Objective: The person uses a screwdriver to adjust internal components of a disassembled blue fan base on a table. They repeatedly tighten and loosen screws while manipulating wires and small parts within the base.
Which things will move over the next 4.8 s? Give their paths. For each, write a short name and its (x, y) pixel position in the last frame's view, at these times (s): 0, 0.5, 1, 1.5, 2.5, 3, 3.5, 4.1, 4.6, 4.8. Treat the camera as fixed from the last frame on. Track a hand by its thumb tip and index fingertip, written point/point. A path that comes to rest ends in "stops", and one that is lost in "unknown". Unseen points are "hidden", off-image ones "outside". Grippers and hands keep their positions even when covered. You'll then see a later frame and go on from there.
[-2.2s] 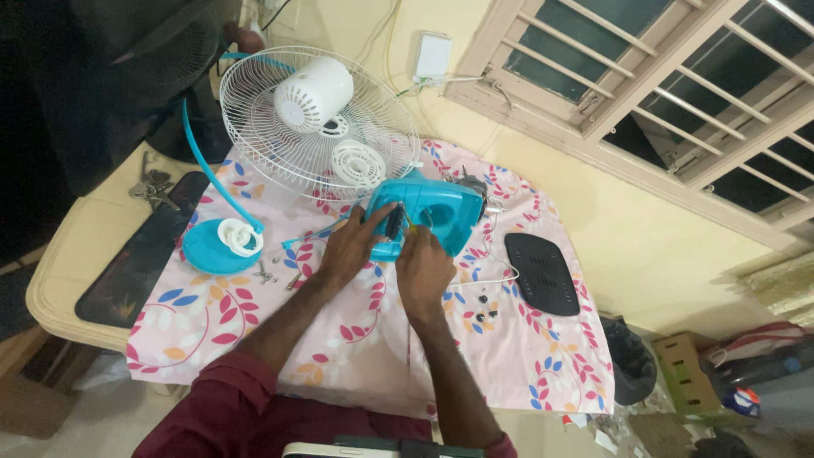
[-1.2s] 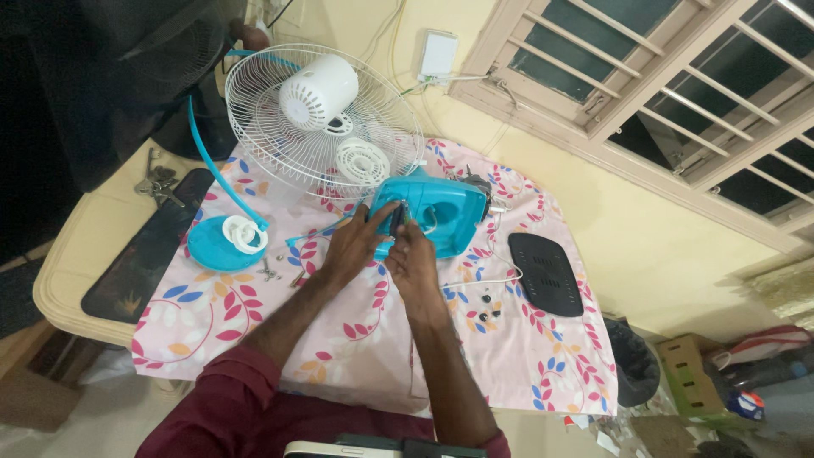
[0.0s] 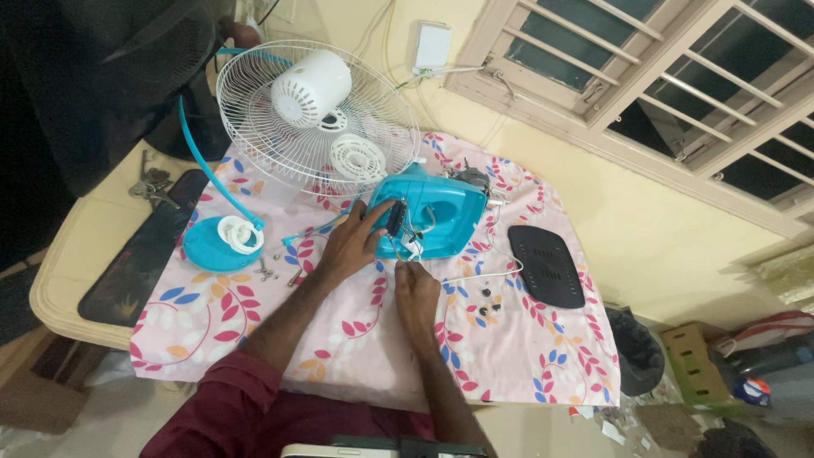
yellow-handled screwdriver: (399, 260) (399, 259) (400, 260) (399, 261) (398, 255) (398, 256) (398, 258) (397, 271) (422, 251) (422, 245)
left hand: (383, 235)/(390, 198) (384, 234)/(387, 194) (387, 230)/(369, 191) (389, 229)/(371, 199) (386, 231)/(374, 202) (385, 230)/(373, 200) (387, 232)/(375, 201) (367, 209)/(358, 194) (363, 210)/(351, 196) (363, 211)/(353, 199)
right hand: (402, 264)/(403, 265) (402, 264)/(401, 266) (404, 262)/(401, 267) (398, 264)/(401, 267) (399, 255)/(390, 266) (405, 253)/(399, 262) (402, 260)/(407, 266) (406, 266)/(390, 275) (412, 244)/(411, 259) (408, 241)/(399, 252)

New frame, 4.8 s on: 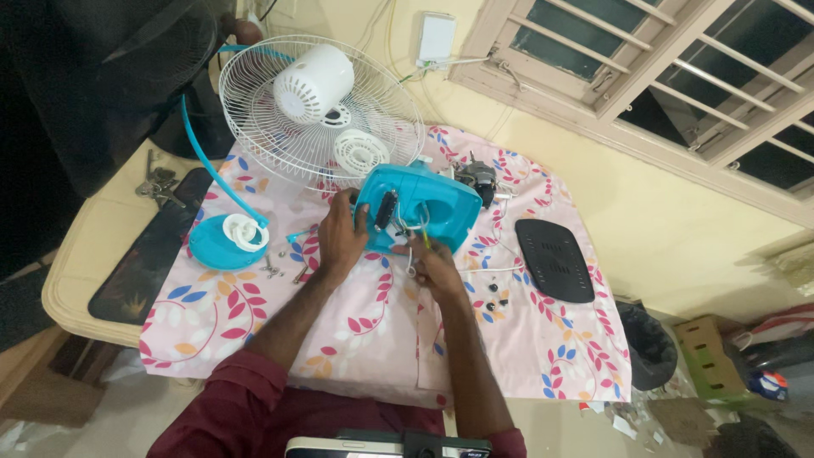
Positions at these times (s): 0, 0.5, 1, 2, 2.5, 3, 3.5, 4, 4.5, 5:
yellow-handled screwdriver: (426, 240) (425, 240) (424, 236) (445, 231) (438, 229) (449, 234) (441, 230) (444, 225) (436, 216) (434, 221)
white cylindrical capacitor with wires: (401, 240) (408, 216) (406, 221) (423, 218) (414, 220) (427, 224) (425, 219) (424, 215) (420, 209) (419, 209)
left hand: (365, 207)/(355, 195) (372, 208)/(359, 194) (374, 210)/(363, 196) (374, 211)/(365, 201) (371, 208)/(364, 194) (371, 212)/(361, 202) (379, 222)/(379, 195) (409, 226)/(417, 203) (402, 213)/(403, 195) (406, 217)/(406, 201)
right hand: (411, 236)/(403, 247) (424, 221)/(416, 226) (417, 221)/(404, 226) (423, 228)/(437, 217) (421, 224)/(421, 217) (428, 233)/(439, 219) (424, 226)/(435, 208) (424, 220)/(438, 208) (418, 213)/(427, 205) (417, 215)/(427, 204)

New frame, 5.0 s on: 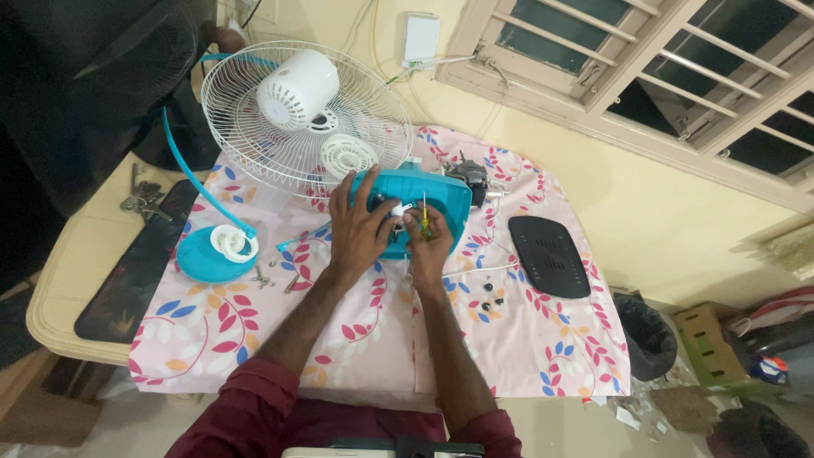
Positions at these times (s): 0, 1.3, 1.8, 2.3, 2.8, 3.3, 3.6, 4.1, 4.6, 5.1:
yellow-handled screwdriver: (425, 221) (426, 219) (430, 218) (432, 219) (447, 246) (443, 290) (429, 288) stops
left hand: (396, 219)/(395, 202) (398, 226)/(409, 198) (409, 235)/(412, 198) (404, 225)/(406, 198) stops
right hand: (407, 216)/(417, 205) (410, 215)/(414, 212) (418, 215)/(415, 215) (418, 213)/(418, 213) (429, 243)/(437, 238) (454, 278)/(459, 275) (491, 277)/(493, 275) (490, 275)/(495, 274) (491, 276)/(494, 275) (435, 223)/(434, 217)

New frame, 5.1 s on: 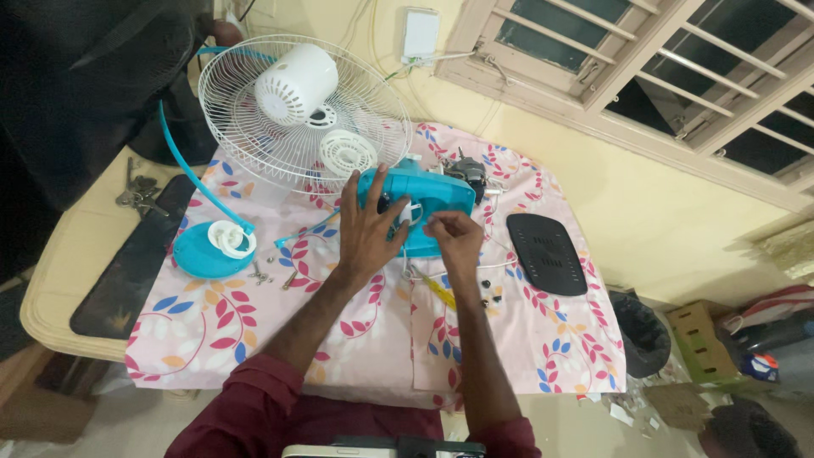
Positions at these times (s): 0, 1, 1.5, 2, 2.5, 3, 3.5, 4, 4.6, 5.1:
right hand: (435, 220)/(434, 215) (419, 212)/(423, 206) (418, 211)/(423, 207) (419, 210)/(422, 206) (423, 208)/(424, 206) (420, 206)/(423, 208) (421, 207)/(426, 201) (424, 206)/(425, 210) (420, 210)/(422, 204) (416, 212)/(421, 214)

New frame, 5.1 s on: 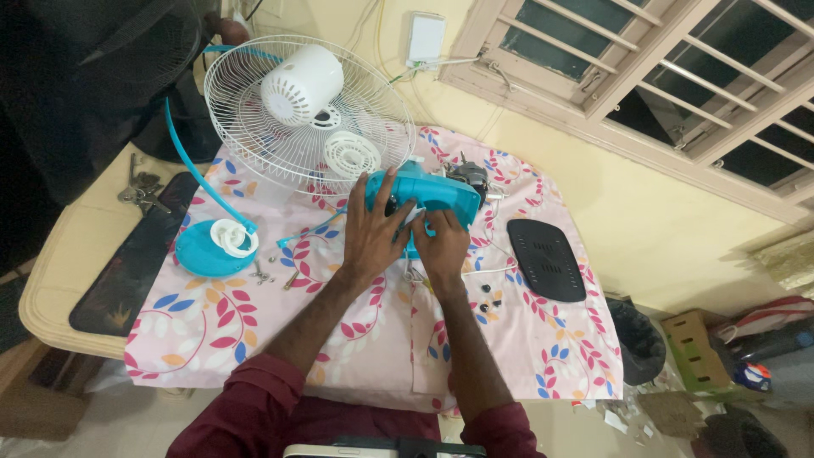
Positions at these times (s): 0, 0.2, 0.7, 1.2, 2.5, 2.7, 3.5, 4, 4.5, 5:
yellow-handled screwdriver: (431, 285) (431, 285) (431, 285) (431, 285) (446, 261) (457, 241) (456, 247) (452, 235) stops
right hand: (421, 215)/(426, 218) (421, 212)/(427, 217) (429, 209)/(423, 216) (423, 213)/(427, 215) (445, 269)/(447, 263) (454, 245)/(455, 237) (444, 239)/(448, 232) (440, 236)/(446, 228) (438, 229)/(450, 231) (436, 228)/(452, 232)

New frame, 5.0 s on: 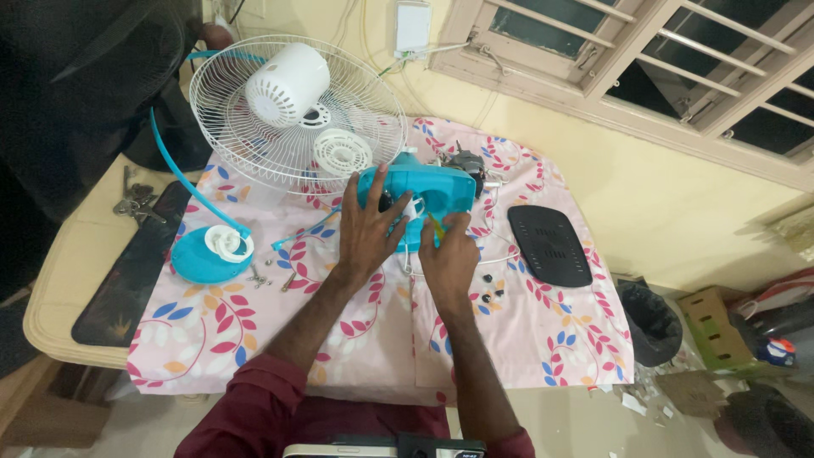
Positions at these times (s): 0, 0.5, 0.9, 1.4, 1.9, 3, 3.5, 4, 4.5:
left hand: (405, 220)/(408, 194) (405, 216)/(408, 192) (371, 207)/(378, 168) (358, 208)/(362, 164) (358, 212)/(366, 163) (364, 196)/(361, 179) stops

